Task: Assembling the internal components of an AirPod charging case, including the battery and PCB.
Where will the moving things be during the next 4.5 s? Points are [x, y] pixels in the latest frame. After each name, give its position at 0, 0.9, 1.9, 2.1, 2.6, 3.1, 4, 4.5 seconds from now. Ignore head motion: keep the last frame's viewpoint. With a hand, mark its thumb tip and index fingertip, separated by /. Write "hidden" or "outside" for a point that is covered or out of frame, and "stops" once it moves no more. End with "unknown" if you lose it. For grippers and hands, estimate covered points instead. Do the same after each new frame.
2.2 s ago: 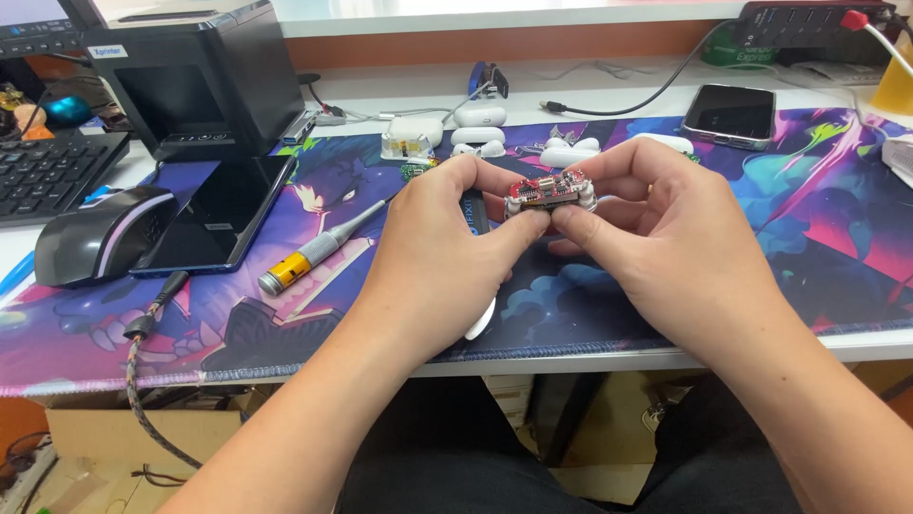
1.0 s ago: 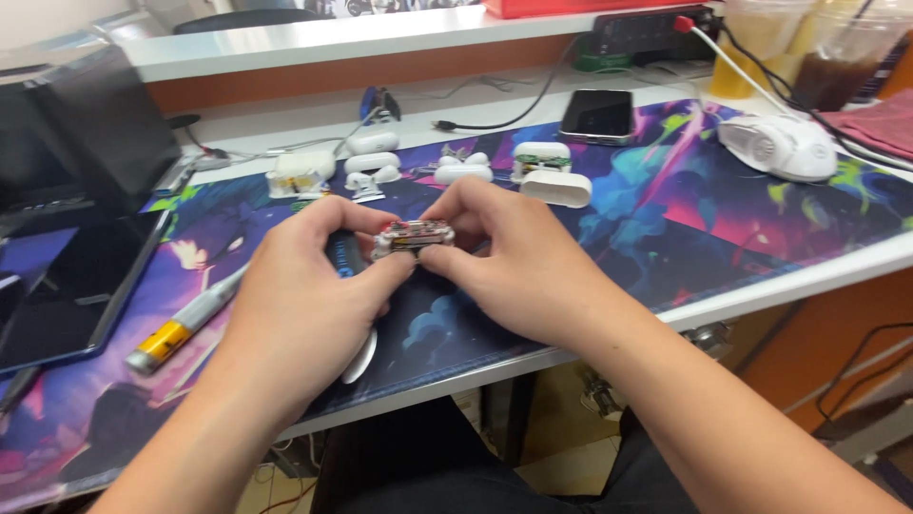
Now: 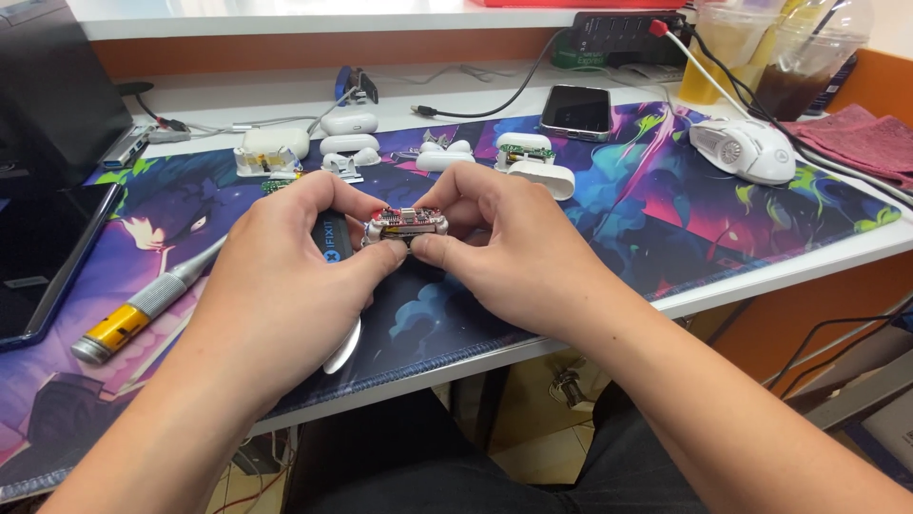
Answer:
white charging case insert with red PCB and battery: [407, 227] [397, 230] [380, 215] [382, 215] [385, 221] [384, 217] stops
black iFixit pry tool with metal blade: [334, 254] [317, 262] [299, 258] [304, 254] [307, 253] [306, 249] [299, 301] [298, 303]
left hand: [400, 243]/[386, 235] [392, 246]/[384, 242] [367, 240]/[348, 215] [367, 240]/[351, 211] [375, 245]/[374, 234] [370, 238]/[361, 224] [364, 218]/[361, 225] [365, 219]/[360, 228]
right hand: [417, 245]/[421, 232] [412, 245]/[401, 220] [425, 223]/[411, 224] [423, 225]/[409, 224] [424, 231]/[410, 228] [427, 230]/[408, 229] [427, 224]/[419, 229] [425, 224]/[417, 232]

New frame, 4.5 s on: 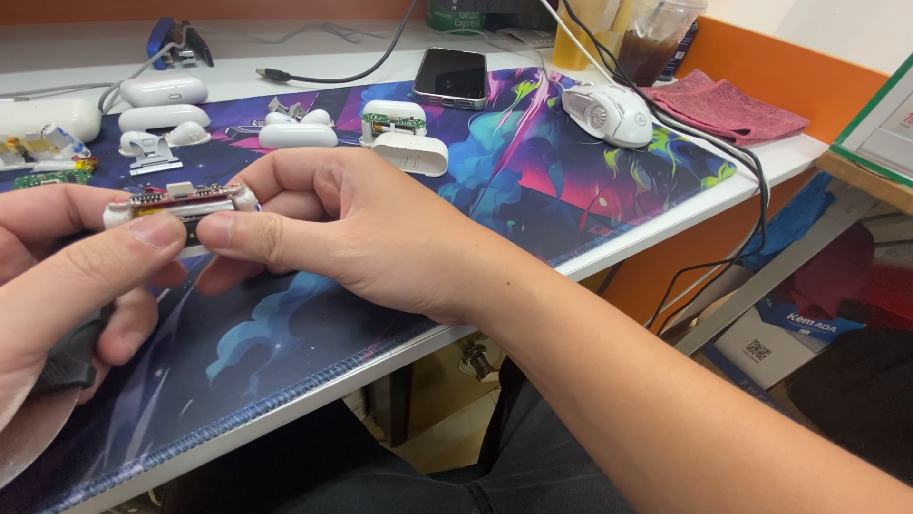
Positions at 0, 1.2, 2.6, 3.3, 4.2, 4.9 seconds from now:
black iFixit pry tool with metal blade: [71, 348] [90, 350] [88, 354] [66, 362] [62, 374] [68, 371]
left hand: [167, 221]/[167, 232] [175, 231]/[198, 232] [195, 223]/[196, 246] [184, 240]/[184, 244] [192, 254]/[187, 255] [198, 255]/[187, 254]
right hand: [208, 230]/[220, 237] [205, 227]/[225, 243] [211, 224]/[231, 227] [203, 239]/[221, 225] [224, 252]/[225, 237] [222, 249]/[224, 238]

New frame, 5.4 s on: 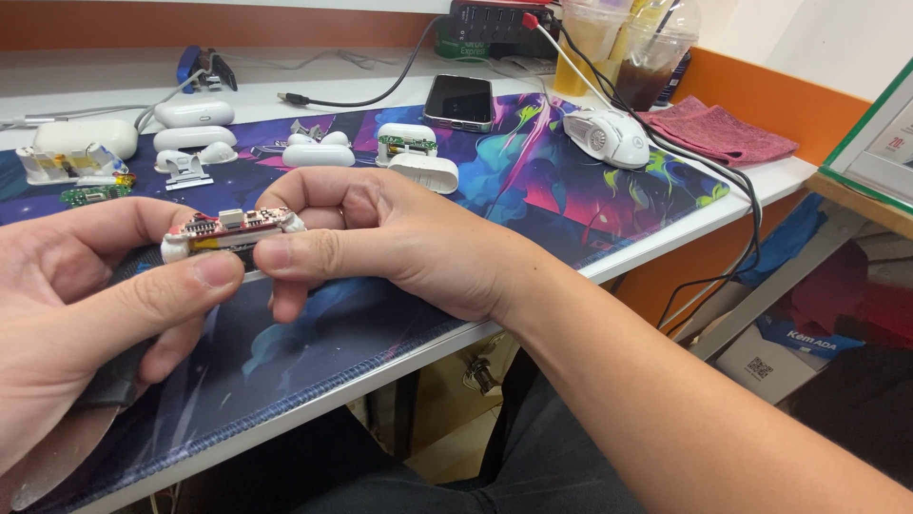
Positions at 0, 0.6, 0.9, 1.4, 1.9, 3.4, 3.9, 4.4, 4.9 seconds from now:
white charging case insert with red PCB and battery: [231, 236] [231, 235] [231, 236] [227, 230] [227, 227] [243, 230] [308, 152] [317, 170] [301, 192]
black iFixit pry tool with metal blade: [117, 371] [120, 371] [124, 373] [130, 365] [133, 364] [144, 292] [115, 267] outside [145, 106]
left hand: [230, 258]/[227, 258] [233, 247]/[223, 254] [237, 253]/[223, 261] [235, 250]/[226, 259] [236, 247]/[223, 259] [254, 239]/[240, 264] [58, 201]/[157, 127] [67, 172]/outside [193, 124]/[147, 87]
right hand: [267, 255]/[268, 246] [264, 249]/[264, 246] [265, 249]/[263, 242] [259, 237]/[261, 239] [262, 233]/[263, 236] [258, 250]/[255, 240] [320, 145]/[310, 153] [321, 130]/[309, 181] [306, 157]/[273, 168]

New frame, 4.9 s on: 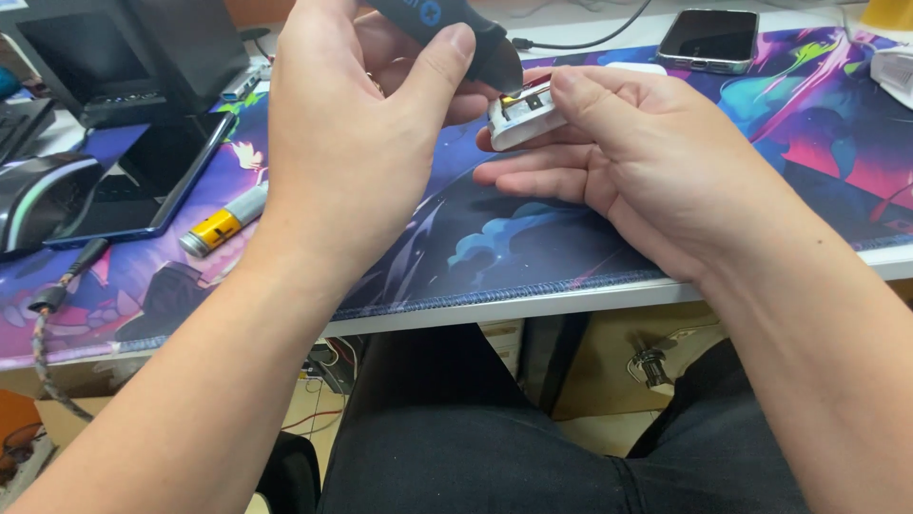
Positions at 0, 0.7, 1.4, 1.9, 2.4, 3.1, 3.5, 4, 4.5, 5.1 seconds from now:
white charging case insert with red PCB and battery: [531, 114] [541, 104] [543, 89] [553, 95] [503, 156] [503, 157] [506, 157] [532, 108] [539, 93] [533, 104]
black iFixit pry tool with metal blade: [435, 17] [450, 77] [440, 68] [430, 79] [335, 83] [371, 100] [391, 108] [317, 27] [338, 63] [383, 70]
left hand: [465, 34]/outside [507, 96]/[495, 77] [513, 69]/[480, 62] [497, 94]/[451, 78] [404, 88]/[391, 71] [434, 122]/[436, 100] [454, 131]/[461, 120] outside [428, 72]/[416, 33] [476, 73]/[463, 32]
right hand: [545, 75]/[509, 90] [553, 77]/[511, 99] [560, 66]/[534, 83] [549, 73]/[552, 75] [481, 198]/[505, 132] [479, 214]/[509, 116] [477, 213]/[518, 114] [527, 130]/[544, 61] [573, 45]/[499, 50] [561, 46]/[494, 92]

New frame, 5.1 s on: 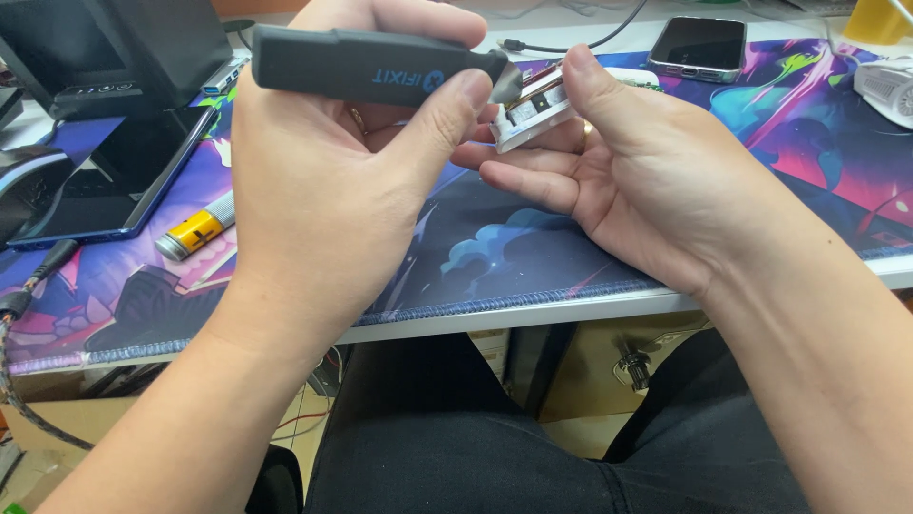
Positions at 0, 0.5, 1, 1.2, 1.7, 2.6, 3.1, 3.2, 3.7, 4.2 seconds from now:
white charging case insert with red PCB and battery: [536, 109] [530, 112] [529, 116] [524, 127] [496, 99] [427, 137] stops
black iFixit pry tool with metal blade: [388, 70] [402, 72] [425, 93] [262, 26] [239, 159] [222, 162] [218, 155] [216, 152] [211, 159] [209, 170]
left hand: [485, 76]/[474, 34] [494, 95]/[490, 52] [499, 102]/[501, 83] [318, 0]/[332, 60] [278, 171]/[248, 195] [244, 177]/[227, 155] [275, 164]/[233, 163] [276, 152]/[227, 152] [263, 157]/[229, 160] [246, 175]/[234, 171]
right hand: [569, 51]/[497, 96] [553, 62]/[511, 102] [530, 85]/[497, 106] [529, 90]/[524, 113] [483, 126]/[486, 118] [431, 148]/[431, 103] [434, 116]/[450, 81] [505, 57]/[508, 42] [517, 118]/[501, 46] [516, 83]/[524, 33]

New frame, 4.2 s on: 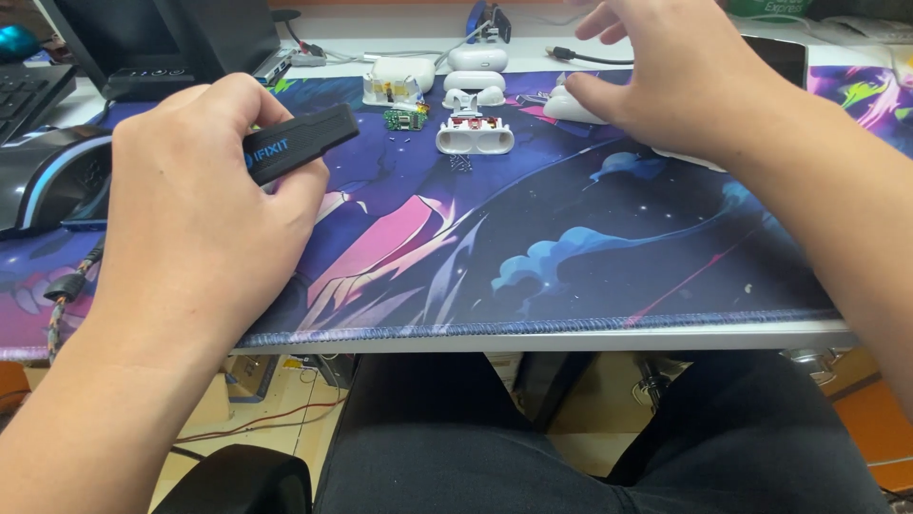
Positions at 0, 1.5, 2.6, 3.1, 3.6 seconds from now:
left hand: [301, 160]/[289, 156] [317, 170]/[301, 163] [311, 171]/[299, 170] [309, 176]/[301, 170] [307, 165]/[290, 168]
right hand: [574, 85]/[586, 34] [621, 132]/[632, 65] [586, 101]/[572, 38] [579, 113]/[556, 47] [668, 38]/[641, 19]

